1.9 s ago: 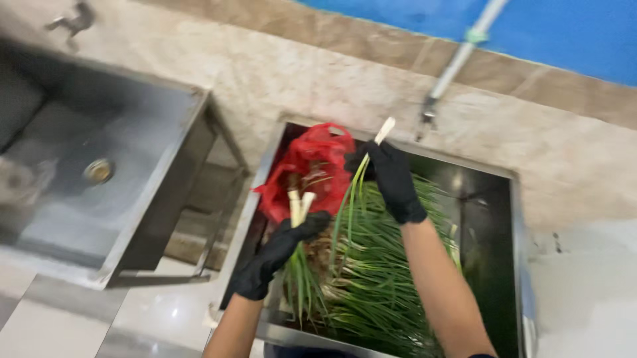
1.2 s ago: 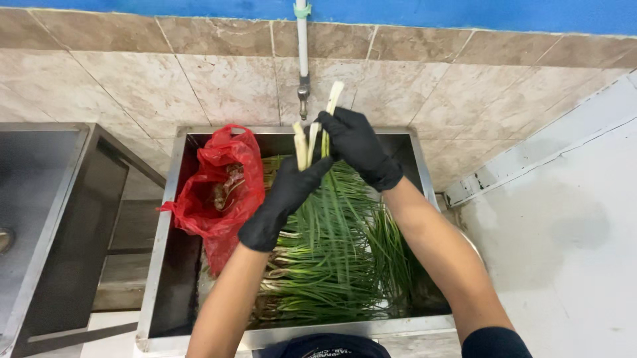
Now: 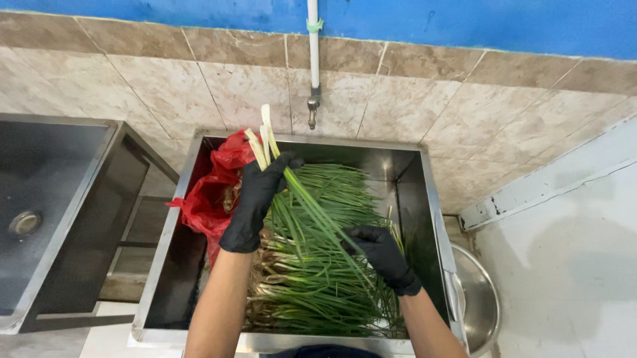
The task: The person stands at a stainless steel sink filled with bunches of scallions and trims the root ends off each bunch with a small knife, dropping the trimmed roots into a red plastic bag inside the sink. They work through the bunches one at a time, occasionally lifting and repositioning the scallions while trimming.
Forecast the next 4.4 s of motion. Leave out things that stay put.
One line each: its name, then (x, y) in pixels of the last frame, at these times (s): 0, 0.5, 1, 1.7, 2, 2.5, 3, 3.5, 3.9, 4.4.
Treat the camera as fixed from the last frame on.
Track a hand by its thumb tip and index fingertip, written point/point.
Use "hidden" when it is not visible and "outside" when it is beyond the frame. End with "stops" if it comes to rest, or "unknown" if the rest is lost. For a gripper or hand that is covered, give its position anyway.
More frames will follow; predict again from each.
bunch of trimmed scallions: (276, 186) (179, 199) (106, 211) (88, 190) (76, 196) (137, 215) (221, 201) (240, 200) (234, 205) (217, 197)
thick trimmed scallion: (292, 177) (200, 186) (124, 192) (114, 178) (99, 183) (153, 196) (318, 208) hidden hidden hidden
left hand: (284, 155)/(290, 157) (180, 163)/(193, 165) (91, 172)/(106, 171) (85, 156)/(97, 156) (72, 161)/(84, 163) (148, 183)/(157, 183) (227, 173)/(244, 178) (245, 176)/(255, 175) (242, 177)/(244, 171) (225, 174)/(231, 180)
right hand: (351, 242)/(345, 237) (287, 213)/(280, 215) (218, 203)/(202, 212) (203, 221)/(197, 227) (182, 210)/(174, 209) (174, 193)/(170, 184) (317, 211)/(322, 199) (234, 213)/(238, 197) (236, 206)/(236, 202) (246, 180)/(244, 179)

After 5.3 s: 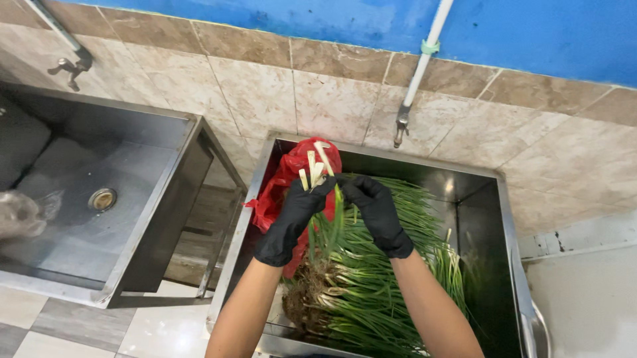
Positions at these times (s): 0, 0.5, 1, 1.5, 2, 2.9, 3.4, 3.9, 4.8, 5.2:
bunch of trimmed scallions: (315, 209) (268, 216) (293, 224) (329, 245) (263, 247) (271, 215) (287, 220) (287, 229) (273, 241) (267, 243)
single trimmed scallion: (337, 194) (282, 200) (433, 229) hidden hidden hidden hidden hidden hidden hidden
long curved scallion: hidden hidden hidden hidden hidden (318, 190) (308, 200) (309, 216) (295, 212) (285, 211)
left hand: (334, 179)/(330, 183) (283, 187)/(277, 191) (305, 193)/(315, 195) (349, 230)/(352, 232) (274, 232)/(279, 220) (282, 186)/(293, 183) (308, 196)/(311, 193) (306, 218)/(309, 220) (296, 219)/(298, 215) (286, 220)/(286, 216)
right hand: (348, 189)/(345, 192) (305, 182)/(303, 165) (430, 212)/(424, 203) (355, 241)/(361, 222) (291, 191)/(289, 186) (326, 196)/(311, 196) (328, 189)/(326, 182) (327, 189)/(324, 187) (325, 180)/(321, 177) (296, 192)/(294, 193)

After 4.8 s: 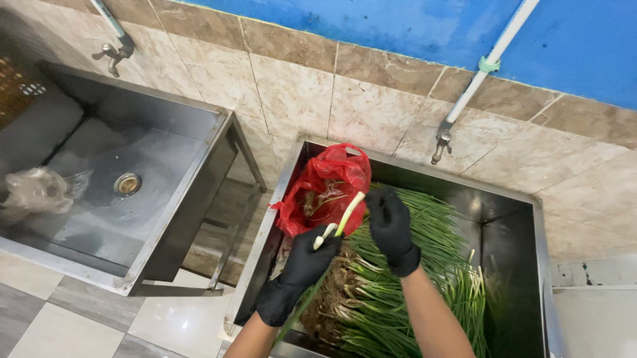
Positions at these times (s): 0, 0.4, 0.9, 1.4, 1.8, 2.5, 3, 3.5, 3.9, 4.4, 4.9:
bunch of trimmed scallions: (313, 261) (307, 263) (291, 256) (297, 255) (297, 255) (298, 259) (283, 243) (303, 223) (337, 217) (357, 228) (318, 234)
long curved scallion: (338, 233) (328, 230) (313, 230) (321, 226) (323, 226) (318, 227) (295, 227) (323, 213) (361, 214) (374, 223) (336, 227)
left hand: (339, 240)/(341, 235) (328, 240)/(329, 236) (311, 233)/(317, 232) (317, 236)/(326, 235) (321, 235)/(326, 230) (319, 235)/(319, 226) (283, 211)/(294, 219) (302, 182)/(314, 184) (335, 179)/(346, 180) (356, 191)/(364, 193) (308, 197)/(319, 196)
right hand: (373, 202)/(369, 198) (341, 212)/(338, 212) (335, 184)/(337, 185) (322, 203)/(322, 192) (341, 219)/(339, 209) (324, 212)/(321, 212) (326, 198)/(321, 196) (366, 237)/(341, 252) (446, 323)/(423, 297) (451, 305)/(442, 309) (418, 302)/(407, 299)

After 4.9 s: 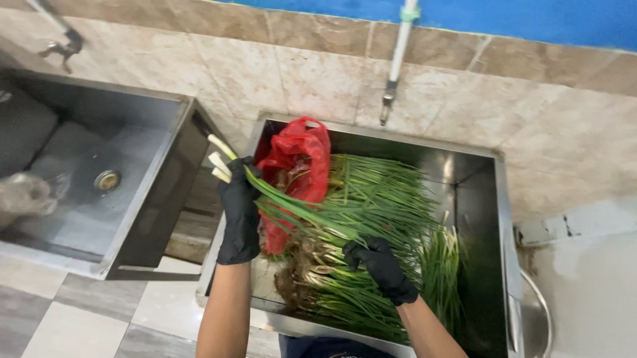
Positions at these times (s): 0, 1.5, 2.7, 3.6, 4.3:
bunch of trimmed scallions: (251, 195) (349, 234) (273, 234) (227, 194) (235, 181)
slender trimmed scallion: hidden (354, 218) (291, 209) (238, 165) (246, 153)
left hand: (236, 160)/(249, 160) (355, 201)/(372, 197) (290, 211)/(292, 211) (231, 157)/(243, 156) (233, 137)/(247, 136)
right hand: (351, 250)/(342, 248) (385, 250)/(383, 235) (314, 184)/(307, 183) (258, 188)/(246, 194) (271, 210)/(266, 209)

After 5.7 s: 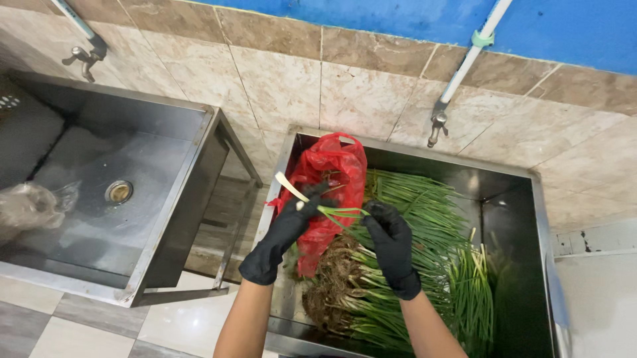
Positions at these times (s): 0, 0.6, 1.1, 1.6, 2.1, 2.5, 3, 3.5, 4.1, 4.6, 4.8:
bunch of trimmed scallions: (302, 224) (301, 248) (249, 276) (290, 269) (376, 288) (397, 298) (337, 293) (262, 292) (307, 276) (424, 293) (457, 283)
slender trimmed scallion: (320, 209) (323, 222) (265, 246) (310, 235) (399, 255) (420, 270) (365, 260) (281, 260) (323, 239) (527, 299) hidden
left hand: (318, 201)/(328, 188) (327, 229)/(334, 219) (266, 249)/(277, 242) (307, 246)/(313, 239) (397, 267)/(405, 253) (425, 282)/(423, 273) (361, 264)/(367, 272) (280, 266)/(288, 267) (324, 248)/(330, 246) (413, 232)/(432, 237) (448, 228)/(463, 229)
right hand: (367, 222)/(366, 212) (393, 196)/(388, 195) (359, 139)/(355, 139) (312, 228)/(308, 224) (414, 256)/(406, 247) (440, 265)/(437, 261) (391, 246)/(398, 244) (330, 174)/(322, 163) (329, 229)/(323, 224) (469, 294)/(480, 273) (452, 301)/(441, 293)

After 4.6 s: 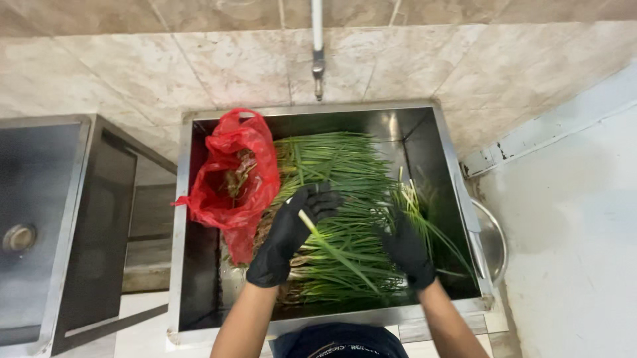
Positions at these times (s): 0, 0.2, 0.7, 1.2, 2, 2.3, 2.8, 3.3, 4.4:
bunch of trimmed scallions: (326, 244) (355, 224) (352, 187) (317, 186) (192, 238) (212, 220) (334, 207) hidden hidden
bunch of scallions with roots: hidden hidden hidden hidden hidden hidden hidden (316, 230) (250, 225)
left hand: (302, 190)/(325, 188) (331, 176)/(350, 172) (338, 170)/(349, 169) (318, 194)/(323, 196) (195, 248)/(199, 233) (209, 236)/(204, 219) (288, 253)/(287, 236) (263, 296)/(262, 284) (247, 217)/(254, 218)
right hand: (376, 231)/(383, 208) (354, 242)/(347, 238) (390, 206)/(365, 210) (349, 196)/(346, 189) (201, 174)/(197, 176) (220, 212)/(216, 211) (337, 214)/(326, 215) (321, 236)/(317, 226) (380, 228)/(385, 211)

